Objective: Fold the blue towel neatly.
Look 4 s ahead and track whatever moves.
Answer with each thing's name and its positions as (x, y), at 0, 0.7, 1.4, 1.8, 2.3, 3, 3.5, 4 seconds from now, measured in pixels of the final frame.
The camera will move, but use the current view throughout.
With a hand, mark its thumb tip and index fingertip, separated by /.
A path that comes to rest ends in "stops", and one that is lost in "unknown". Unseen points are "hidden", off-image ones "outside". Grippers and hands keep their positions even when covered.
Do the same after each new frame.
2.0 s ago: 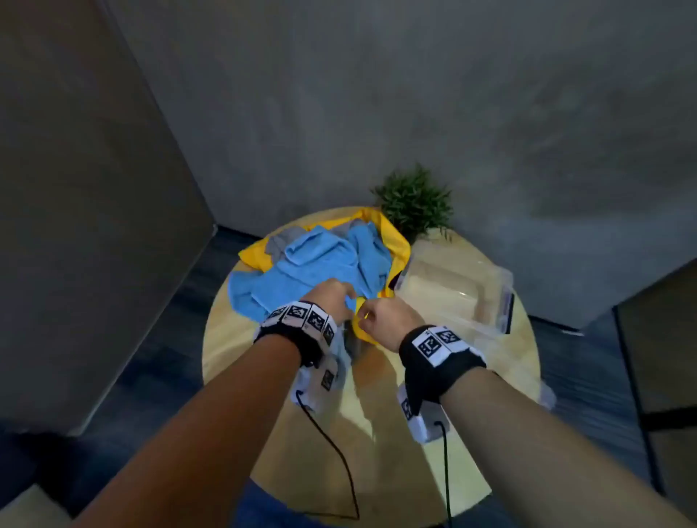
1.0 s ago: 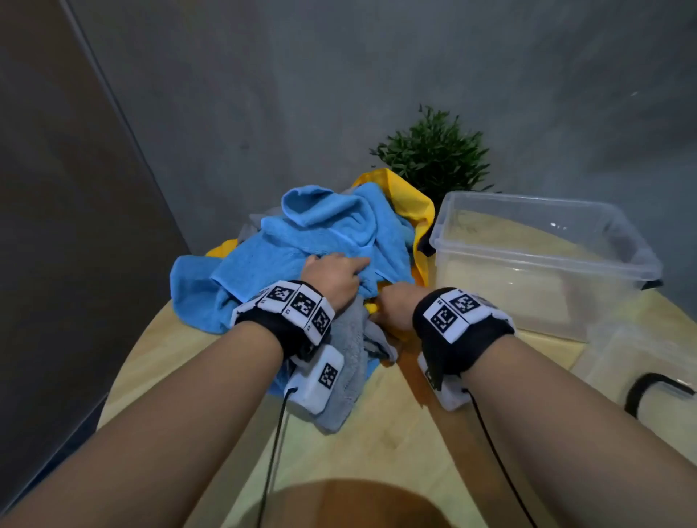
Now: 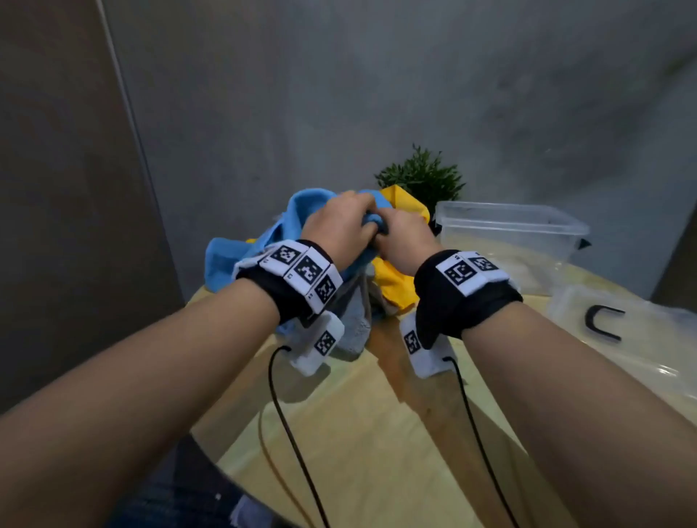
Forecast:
blue microfiber towel: (316, 214) (350, 255) (411, 228) (404, 269) (392, 275) (390, 283) (405, 283) (411, 293)
left hand: (374, 218)/(371, 210) (302, 207)/(322, 195) (379, 169)/(360, 157) (378, 218)/(331, 196) (324, 225)/(333, 231) (354, 215)/(364, 221) (320, 210)/(267, 201) (376, 246)/(343, 220)
right hand: (376, 233)/(370, 227) (401, 225)/(385, 221) (454, 197)/(443, 212) (459, 241)/(460, 219) (476, 260)/(488, 274) (446, 320)/(466, 305) (530, 257)/(535, 240) (508, 280)/(512, 247)

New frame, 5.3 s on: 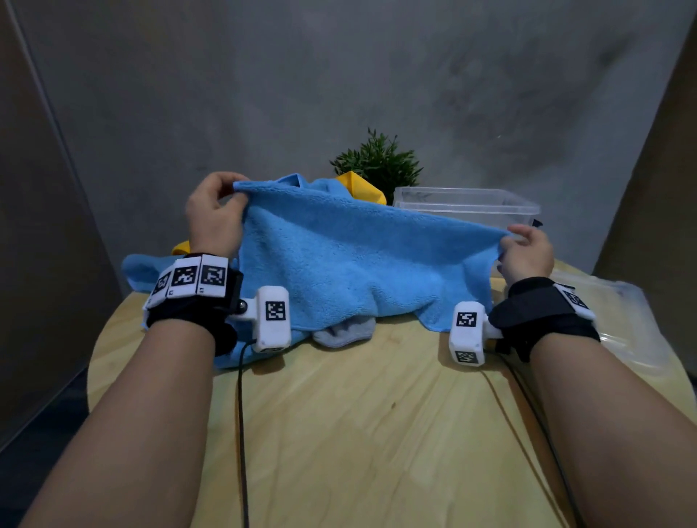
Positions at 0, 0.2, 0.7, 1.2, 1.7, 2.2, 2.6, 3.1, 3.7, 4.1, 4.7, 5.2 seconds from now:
blue microfiber towel: (359, 259) (358, 255) (353, 267) (370, 256) (375, 246) (376, 244) (375, 253) (348, 222) (338, 246) (336, 226) (356, 193) (341, 290)
left hand: (244, 194)/(247, 182) (225, 179)/(226, 174) (347, 189)/(355, 177) (331, 223)/(329, 217) (318, 207)/(310, 201) (310, 191)/(314, 195) (384, 177)/(382, 162) (241, 78)/(251, 83) (208, 143)/(213, 156) (190, 142)/(195, 136) (200, 137)/(223, 158) (252, 212)/(286, 227)
right hand: (500, 242)/(501, 228) (505, 220)/(501, 219) (362, 223)/(366, 197) (435, 190)/(426, 188) (414, 187)/(415, 198) (419, 187)/(423, 215) (377, 191)/(383, 192) (411, 229)/(416, 223) (462, 219)/(465, 207) (483, 197)/(481, 196) (488, 207)/(477, 196) (430, 280)/(447, 287)

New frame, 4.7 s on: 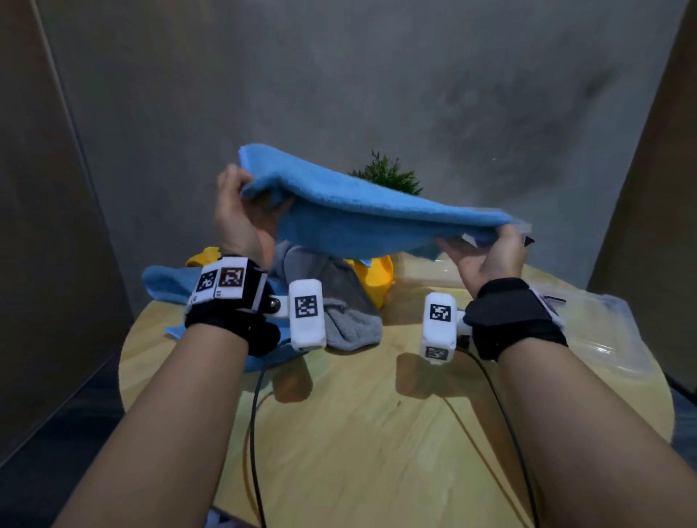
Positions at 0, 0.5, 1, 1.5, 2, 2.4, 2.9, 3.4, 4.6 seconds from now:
blue microfiber towel: (365, 212) (349, 299) (367, 285) (362, 285) (361, 284) (357, 293) (331, 298) (338, 298) (353, 278)
left hand: (231, 163)/(251, 181) (270, 228)/(300, 242) (276, 256)/(273, 238) (232, 245)/(239, 229) (224, 250)/(234, 227) (241, 221)/(244, 237) (243, 229)/(242, 235) (256, 233)/(255, 241) (332, 217)/(326, 221)
right hand: (483, 226)/(473, 216) (430, 292)/(447, 298) (481, 280)/(465, 252) (482, 245)/(475, 253) (475, 248)/(480, 240) (481, 230)/(469, 238) (420, 290)/(435, 297) (438, 289)/(429, 272) (376, 238)/(369, 219)

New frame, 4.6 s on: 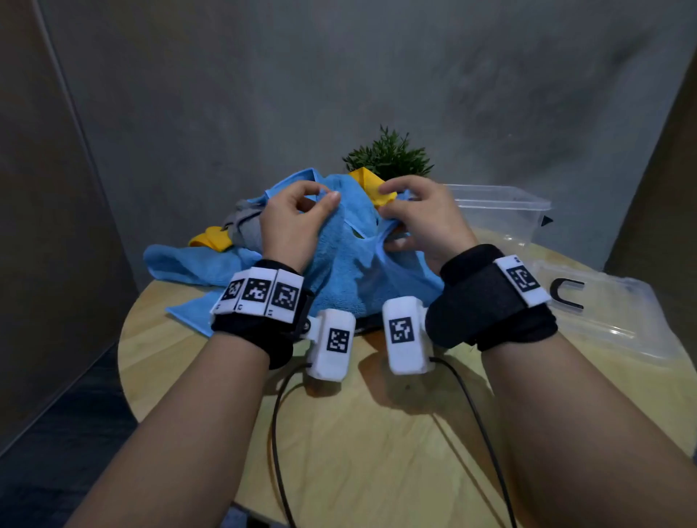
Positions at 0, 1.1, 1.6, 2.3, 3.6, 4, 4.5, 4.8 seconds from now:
blue microfiber towel: (359, 256) (372, 278) (362, 245) (378, 272) (361, 226) (375, 224) (381, 260) (385, 281)
left hand: (338, 191)/(331, 194) (370, 215)/(366, 192) (311, 181)/(308, 150) (335, 204)/(329, 144) (299, 164)/(291, 145) (306, 173)/(300, 157) (320, 201)/(315, 187) (338, 273)/(323, 217)
right hand: (385, 213)/(377, 192) (353, 196)/(362, 206) (406, 219)/(411, 218) (403, 193)/(405, 162) (434, 188)/(446, 148) (450, 177)/(481, 125) (438, 228)/(470, 172) (432, 262)/(457, 216)

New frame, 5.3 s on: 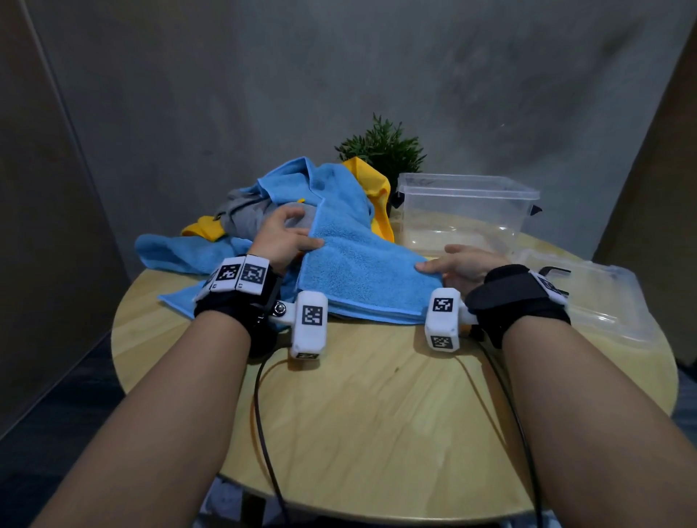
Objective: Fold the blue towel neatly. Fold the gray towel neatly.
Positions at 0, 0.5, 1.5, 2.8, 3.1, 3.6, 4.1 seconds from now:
blue microfiber towel: (365, 278) (383, 286) (401, 280) (434, 293) (422, 285) (428, 282) hidden
gray microfiber towel: (285, 218) (285, 218) (285, 218) (285, 218) (285, 218) (285, 218) (328, 247)
left hand: (323, 247)/(306, 216) (333, 255)/(336, 223) (332, 252)/(348, 258) (420, 303)/(423, 305) (414, 294)/(419, 295) (423, 306)/(427, 303) (329, 245)/(307, 222)
right hand: (418, 272)/(444, 253) (440, 284)/(423, 252) (456, 268)/(456, 264) (436, 289)/(439, 273) (437, 282)/(420, 265) (434, 244)/(436, 239) (353, 239)/(357, 229)

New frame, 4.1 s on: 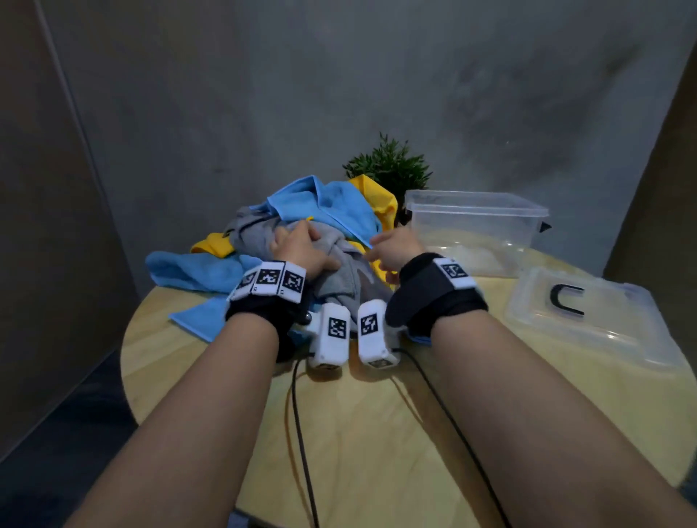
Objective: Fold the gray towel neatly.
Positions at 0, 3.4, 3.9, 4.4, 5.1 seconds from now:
gray microfiber towel: (338, 267) (469, 181) (431, 202) (378, 231) (382, 243)
left hand: (338, 263)/(316, 240) (331, 265)/(329, 245) unknown
right hand: (362, 257)/(366, 247) (463, 223)/(455, 225) unknown

